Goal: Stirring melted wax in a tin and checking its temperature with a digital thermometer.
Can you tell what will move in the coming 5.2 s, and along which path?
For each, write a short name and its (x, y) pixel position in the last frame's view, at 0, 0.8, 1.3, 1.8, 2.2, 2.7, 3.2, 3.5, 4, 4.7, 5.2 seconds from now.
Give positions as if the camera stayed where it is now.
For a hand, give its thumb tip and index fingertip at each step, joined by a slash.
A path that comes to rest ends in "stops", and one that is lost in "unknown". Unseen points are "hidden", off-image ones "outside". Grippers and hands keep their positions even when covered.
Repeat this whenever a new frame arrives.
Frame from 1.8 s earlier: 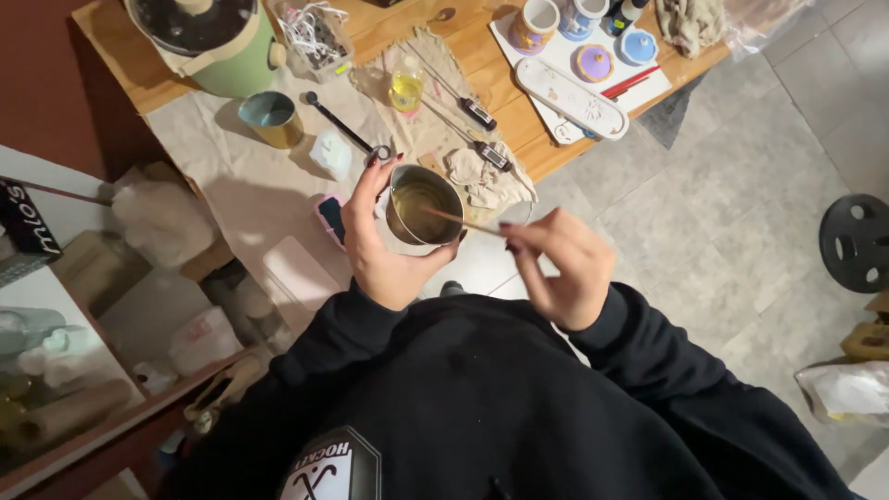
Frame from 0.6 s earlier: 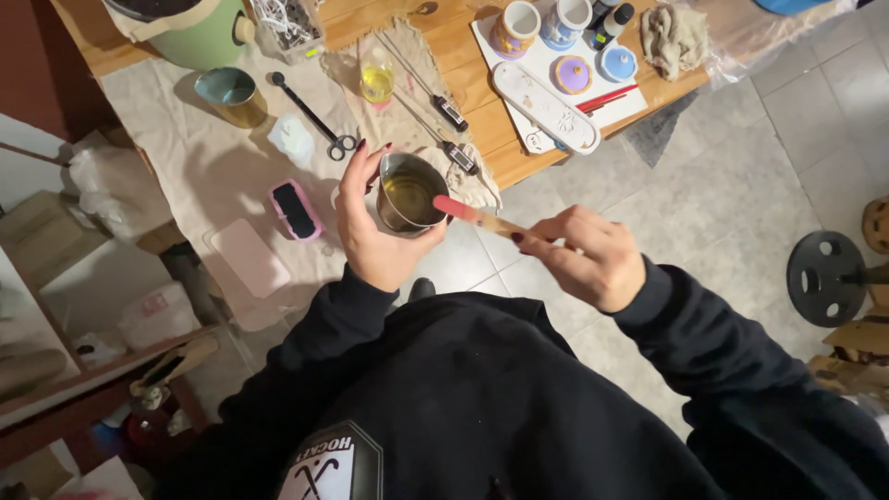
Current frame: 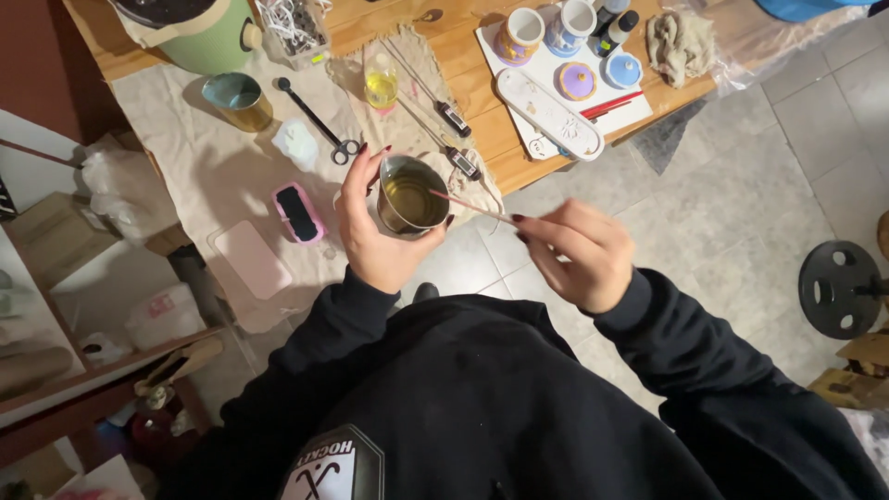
metal pouring tin of melted wax: (413, 197) (330, 211) (425, 209) (449, 220) (426, 231) (399, 226) stops
wooden stirring stick with pink tip: (475, 208) (431, 178) (409, 178) stops
left hand: (438, 216)/(366, 148) (369, 232)/(264, 181) (457, 248)/(389, 173) (347, 220)/(354, 209) (353, 217)/(351, 213) (339, 214)/(340, 212) (346, 213)/(345, 212) stops
right hand: (540, 227)/(534, 219) (418, 233)/(426, 190) (409, 233)/(441, 183) (431, 245)/(464, 204) (415, 257)/(438, 210) (402, 256)/(402, 200) (404, 252)/(396, 200) stops

